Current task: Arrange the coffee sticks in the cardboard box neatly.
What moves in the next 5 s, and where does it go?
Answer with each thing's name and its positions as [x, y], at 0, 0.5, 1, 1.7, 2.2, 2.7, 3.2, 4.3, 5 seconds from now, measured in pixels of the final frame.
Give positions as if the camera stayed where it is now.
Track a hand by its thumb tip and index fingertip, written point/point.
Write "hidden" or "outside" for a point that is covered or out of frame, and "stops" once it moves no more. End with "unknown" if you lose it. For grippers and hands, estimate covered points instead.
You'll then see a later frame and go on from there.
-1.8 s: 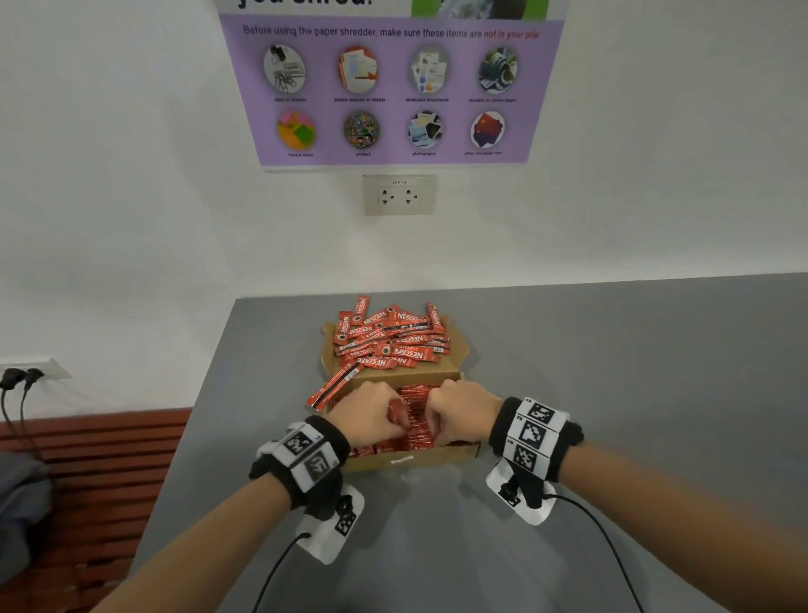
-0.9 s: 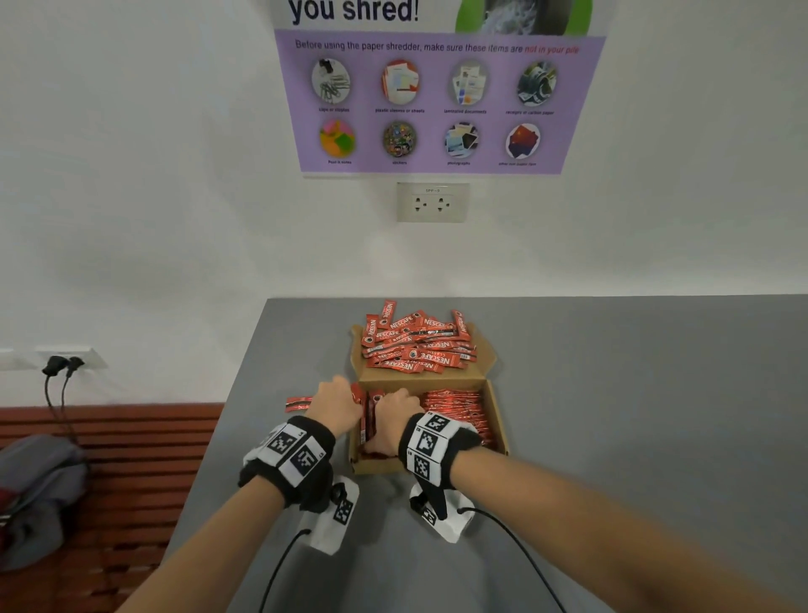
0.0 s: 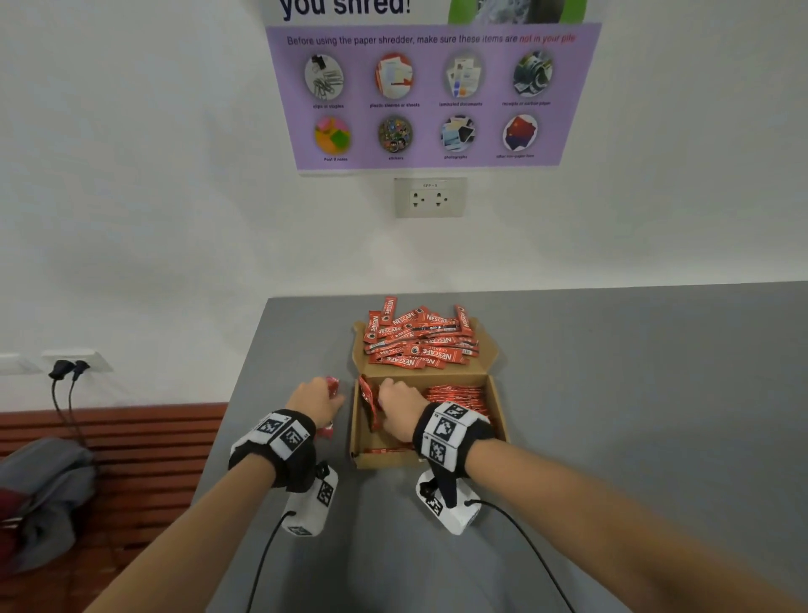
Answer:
bunch of red coffee sticks: [330, 404] [373, 363] [400, 373] [394, 349] [384, 357] [363, 344] [364, 351] [389, 351] [360, 354]
small bunch of red coffee sticks: [370, 399] [432, 340] [419, 332] [408, 326] [440, 313] hidden hidden hidden hidden
few red coffee sticks: hidden [407, 417] [407, 417] [407, 417] [407, 417] [394, 405] [379, 413] [413, 339] hidden
left hand: [340, 395]/[331, 402] [398, 351]/[394, 342] [433, 404]/[432, 358] [420, 368]/[413, 337] [404, 371]/[403, 362] [383, 359]/[378, 342] [387, 369]/[378, 349] [410, 374]/[400, 374] [376, 375]/[362, 374]
right hand: [386, 414]/[388, 392] [425, 360]/[429, 347] [410, 349]/[408, 342] [400, 326]/[384, 331] [434, 318]/[414, 320] [398, 412]/[408, 397] [388, 420]/[393, 400] [415, 332]/[410, 324] [415, 386]/[421, 373]

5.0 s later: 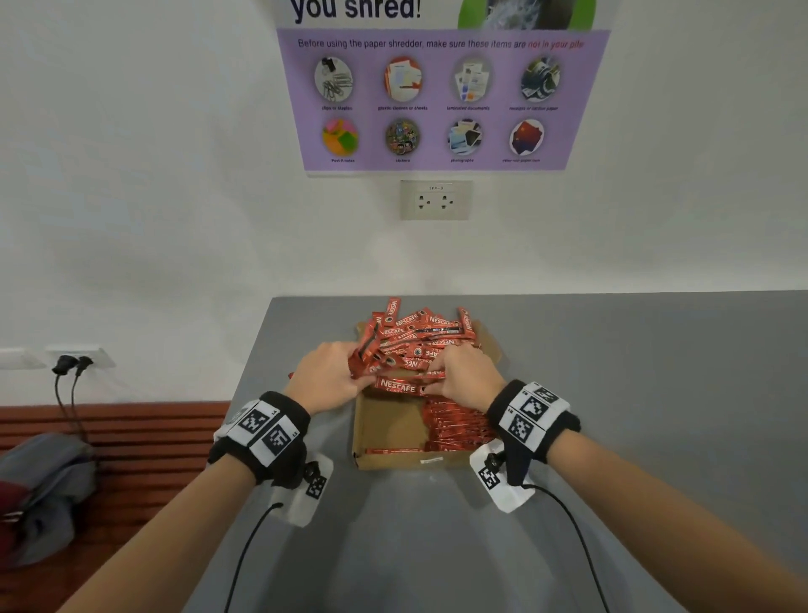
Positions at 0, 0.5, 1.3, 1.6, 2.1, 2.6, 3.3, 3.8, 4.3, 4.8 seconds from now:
bunch of red coffee sticks: [364, 354] [356, 345] [354, 342] [357, 344] [342, 351] [370, 356] [381, 353] [337, 343] [345, 346] [352, 346]
red Nescafe coffee stick: [393, 450] [393, 450] [393, 450] [379, 436] [399, 358] [406, 368] [403, 349] hidden hidden hidden
left hand: [379, 376]/[365, 374] [371, 365]/[363, 361] [373, 360]/[364, 355] [376, 363]/[369, 354] [363, 355]/[355, 360] [391, 372]/[379, 375] [399, 374]/[395, 359] [356, 348]/[351, 344] [368, 355]/[362, 348] [373, 358]/[367, 348]
right hand: [418, 387]/[424, 375] [411, 386]/[411, 369] [390, 444]/[399, 435] [399, 448]/[400, 431] [392, 368]/[405, 366] [417, 376]/[409, 365] [412, 349]/[409, 347] [401, 389]/[403, 389] [402, 384]/[401, 375] [402, 381]/[402, 372]

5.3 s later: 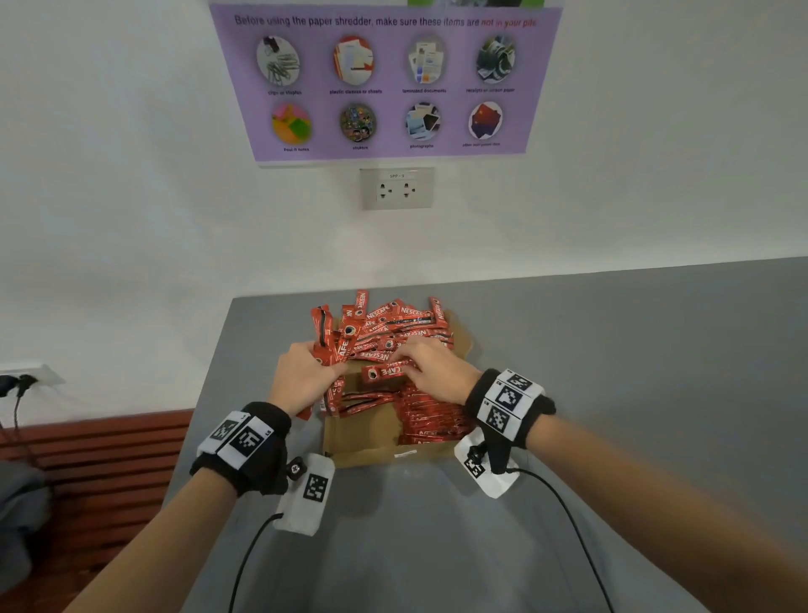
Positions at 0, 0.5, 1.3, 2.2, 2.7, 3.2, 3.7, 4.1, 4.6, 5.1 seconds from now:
bunch of red coffee sticks: [328, 349] [319, 341] [303, 330] [313, 342] [320, 347] [314, 344] [318, 343] [332, 356] stops
red Nescafe coffee stick: [388, 372] [365, 359] [346, 348] [356, 363] [361, 370] [367, 378] [357, 425] [355, 411] [359, 395] [358, 396]
left hand: [356, 362]/[347, 361] [341, 349]/[336, 348] [321, 334]/[314, 333] [331, 349]/[322, 348] [340, 358]/[333, 354] [334, 354]/[329, 350] [337, 353]/[332, 350] [338, 372]/[332, 370] stops
right hand: [402, 361]/[389, 353] [383, 384]/[385, 365] [381, 369]/[378, 370] [376, 375]/[383, 359] [365, 349]/[356, 341] [367, 372]/[365, 364] [375, 415]/[376, 414] [366, 408]/[363, 391] [381, 376]/[372, 377] [378, 374]/[364, 370]

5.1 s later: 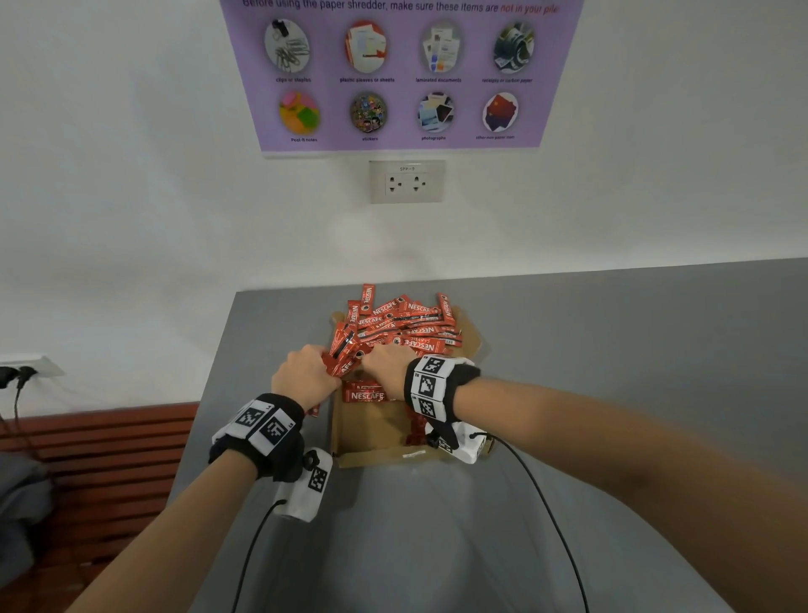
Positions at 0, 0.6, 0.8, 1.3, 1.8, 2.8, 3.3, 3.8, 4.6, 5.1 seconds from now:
bunch of red coffee sticks: [337, 356] [337, 357] [337, 356] [336, 357] [337, 357] [337, 357] [336, 357] [336, 357] [345, 340] [340, 348]
left hand: [343, 376]/[337, 370] [343, 377]/[337, 370] [343, 375]/[336, 368] [346, 375]/[337, 370] [344, 377]/[337, 370] [345, 375]/[337, 373] [344, 376]/[338, 372] [342, 375]/[339, 372] [363, 362]/[353, 361] [370, 355]/[358, 356]
right hand: [386, 373]/[371, 368] [390, 383]/[381, 370] [392, 377]/[382, 369] [383, 370]/[375, 363] [387, 381]/[383, 367] [379, 375]/[373, 375] [377, 381]/[368, 375] [378, 378]/[372, 379] [363, 338]/[367, 317] [371, 325]/[378, 311]

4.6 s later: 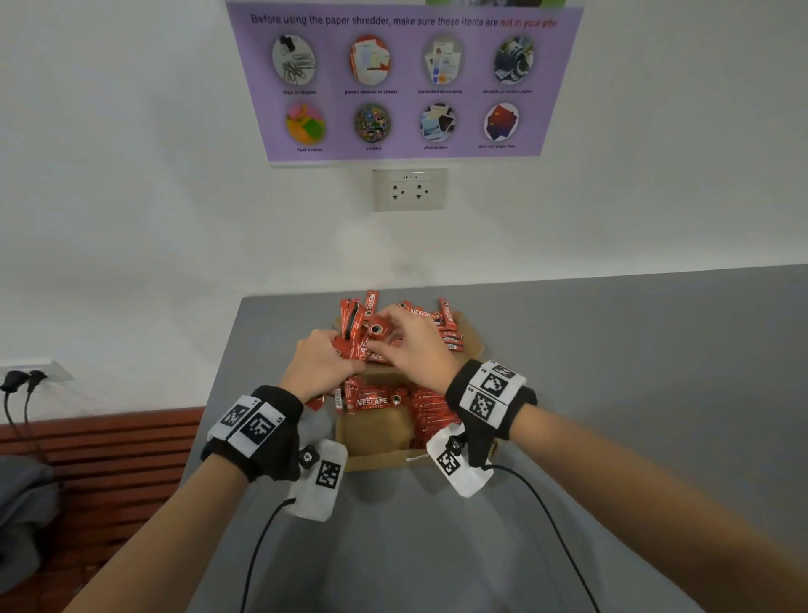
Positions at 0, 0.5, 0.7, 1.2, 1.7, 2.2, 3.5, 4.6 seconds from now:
bunch of red coffee sticks: [348, 345] [343, 352] [333, 347] [322, 345] [327, 343] [328, 345] [381, 366] [356, 359]
red Nescafe coffee stick: [371, 332] [373, 333] [378, 333] [394, 376] [368, 398] [365, 405] hidden [375, 404]
red Nescafe coffee stick: hidden hidden hidden hidden hidden hidden [402, 378] [401, 361]
left hand: [366, 366]/[357, 366] [373, 360]/[361, 360] [363, 349]/[353, 347] [345, 354]/[332, 355] [351, 351]/[340, 349] [353, 351]/[341, 348] [411, 371]/[410, 355] [392, 365]/[378, 376]
right hand: [366, 343]/[370, 322] [374, 330]/[381, 316] [385, 332]/[388, 313] [403, 380]/[402, 373] [387, 392]/[384, 395] [384, 397]/[379, 387] [415, 365]/[417, 357] [430, 352]/[431, 344]

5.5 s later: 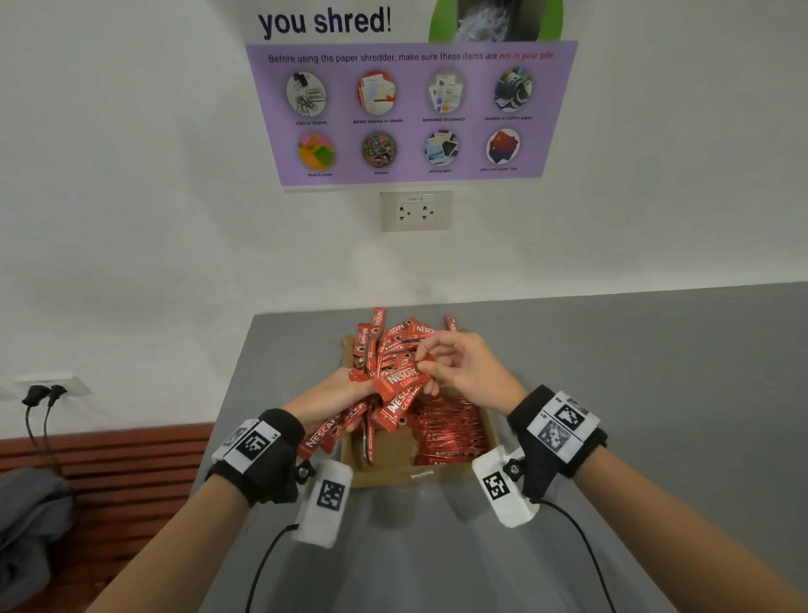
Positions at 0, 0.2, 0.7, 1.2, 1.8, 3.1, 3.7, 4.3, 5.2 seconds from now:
bunch of red coffee sticks: [369, 379] [370, 381] [364, 375] [345, 357] [348, 365] [338, 358] [347, 363] [345, 369] [344, 363]
red Nescafe coffee stick: [403, 377] [396, 373] [399, 385] [386, 427] [375, 431] stops
red Nescafe coffee stick: hidden hidden hidden hidden hidden [393, 425] [371, 441] [376, 433] [379, 437]
left hand: [399, 379]/[390, 403] [405, 392]/[396, 397] [383, 394]/[369, 402] [370, 364]/[355, 376] [376, 370]/[359, 381] [369, 353]/[366, 371] [377, 361]/[370, 377] [374, 371]/[366, 386] [376, 362]/[373, 375]
right hand: [418, 367]/[415, 362] [414, 361]/[413, 356] [418, 370]/[416, 358] [404, 419]/[407, 418] [401, 414]/[399, 415] [394, 415]/[391, 406] [387, 442]/[387, 429] [387, 429]/[390, 412] [405, 375]/[390, 354]

